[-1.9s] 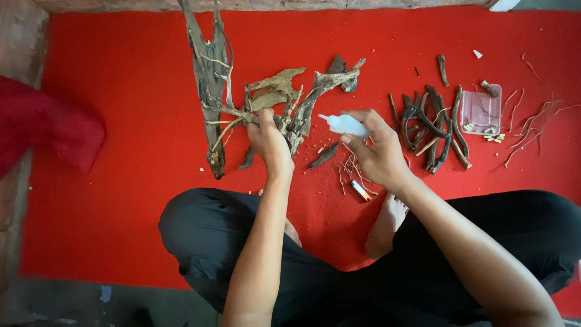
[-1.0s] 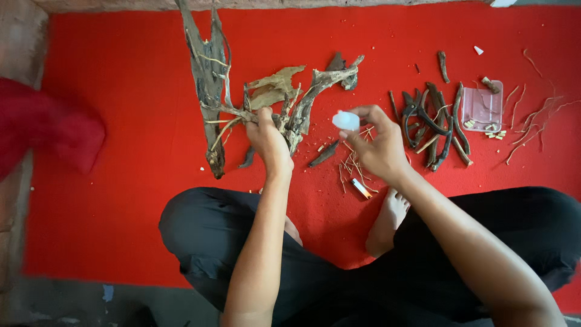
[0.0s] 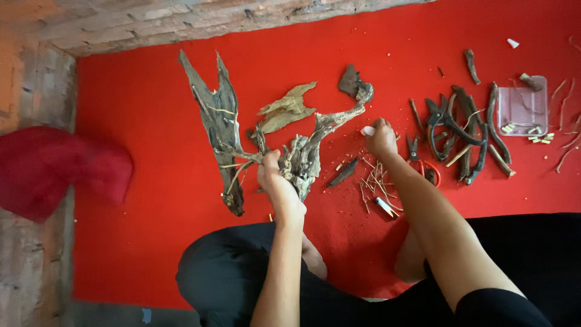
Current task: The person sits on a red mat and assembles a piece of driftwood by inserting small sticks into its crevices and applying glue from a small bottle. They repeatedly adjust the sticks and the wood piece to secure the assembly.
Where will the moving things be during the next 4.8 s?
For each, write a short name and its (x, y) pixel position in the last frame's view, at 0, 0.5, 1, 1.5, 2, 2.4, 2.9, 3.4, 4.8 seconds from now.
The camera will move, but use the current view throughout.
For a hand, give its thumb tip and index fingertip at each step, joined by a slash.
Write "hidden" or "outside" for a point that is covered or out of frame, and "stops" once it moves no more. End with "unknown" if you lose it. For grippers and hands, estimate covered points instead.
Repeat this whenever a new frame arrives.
branched driftwood assembly: (261, 158) (262, 157) (261, 158) (276, 159) (291, 164) (300, 160) (301, 166) (303, 162) (311, 154)
left hand: (280, 149)/(283, 151) (280, 146)/(281, 148) (281, 148)/(284, 152) (289, 154)/(303, 147) (302, 160)/(315, 149) (302, 152)/(317, 145) (308, 152)/(321, 149) (308, 155)/(320, 157) (327, 166)/(331, 159)
right hand: (367, 135)/(373, 128) (365, 137)/(371, 127) (368, 136)/(379, 112) (334, 171)/(332, 149) (334, 179)/(331, 162) (333, 180)/(333, 163) (334, 180)/(334, 163) (331, 186)/(334, 169) (346, 178)/(334, 194)

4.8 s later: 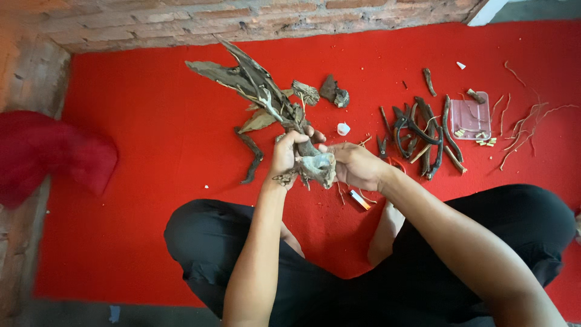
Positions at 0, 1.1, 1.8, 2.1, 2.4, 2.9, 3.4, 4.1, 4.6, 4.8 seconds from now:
branched driftwood assembly: (292, 125) (317, 141) (360, 102) (386, 86) (388, 86) (390, 92) (384, 94) (386, 86) stops
left hand: (306, 136)/(310, 132) (333, 157)/(332, 157) (304, 138)/(303, 126) (339, 141)/(330, 131) (337, 137)/(328, 128) (343, 140)/(330, 131) (327, 133)/(323, 129) (298, 134)/(292, 131) stops
right hand: (321, 147)/(311, 161) (319, 179)/(308, 171) (339, 135)/(337, 115) (351, 117)/(360, 112) (348, 116)/(360, 113) (346, 118)/(353, 104) (352, 111)/(362, 105) (357, 108)/(370, 94) (364, 106)/(369, 93) (366, 107)/(371, 95)

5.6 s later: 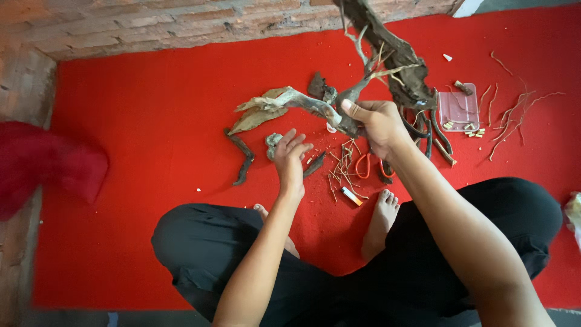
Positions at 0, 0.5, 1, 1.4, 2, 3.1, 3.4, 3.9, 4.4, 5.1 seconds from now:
branched driftwood assembly: (359, 88) (326, 110) (305, 129) (301, 130) (285, 129) (285, 116) (296, 113) (304, 101) (302, 104) (304, 108)
left hand: (309, 145)/(295, 130) (299, 136)/(299, 127) (299, 127)/(322, 128) (291, 126)/(309, 124) (291, 131)/(304, 132) (299, 129)/(302, 129) (274, 135)/(278, 137) (220, 89)/(212, 85) (212, 97)/(205, 92) (211, 98)/(204, 90)
right hand: (341, 104)/(343, 111) (322, 122)/(319, 135) (308, 149)/(306, 158) (315, 141)/(312, 155) (335, 134)/(326, 134) (294, 141)/(309, 119) (298, 119)/(315, 109) (301, 111)/(320, 107) (297, 114)/(315, 111) (295, 117)/(315, 112)

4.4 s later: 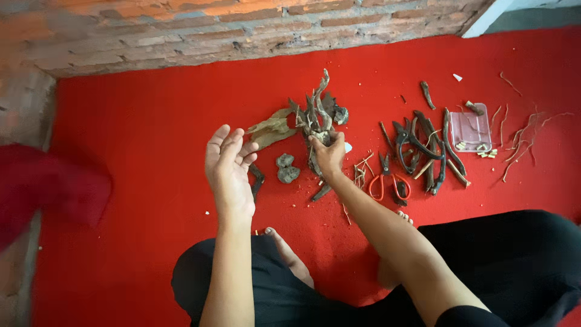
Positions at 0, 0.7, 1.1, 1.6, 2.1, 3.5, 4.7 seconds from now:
right hand: (311, 138)/(329, 134) (308, 140)/(328, 134) (305, 141)/(326, 133) (317, 135)/(330, 131) (309, 135)/(328, 129) (291, 146)/(311, 135) (305, 135)/(322, 129)

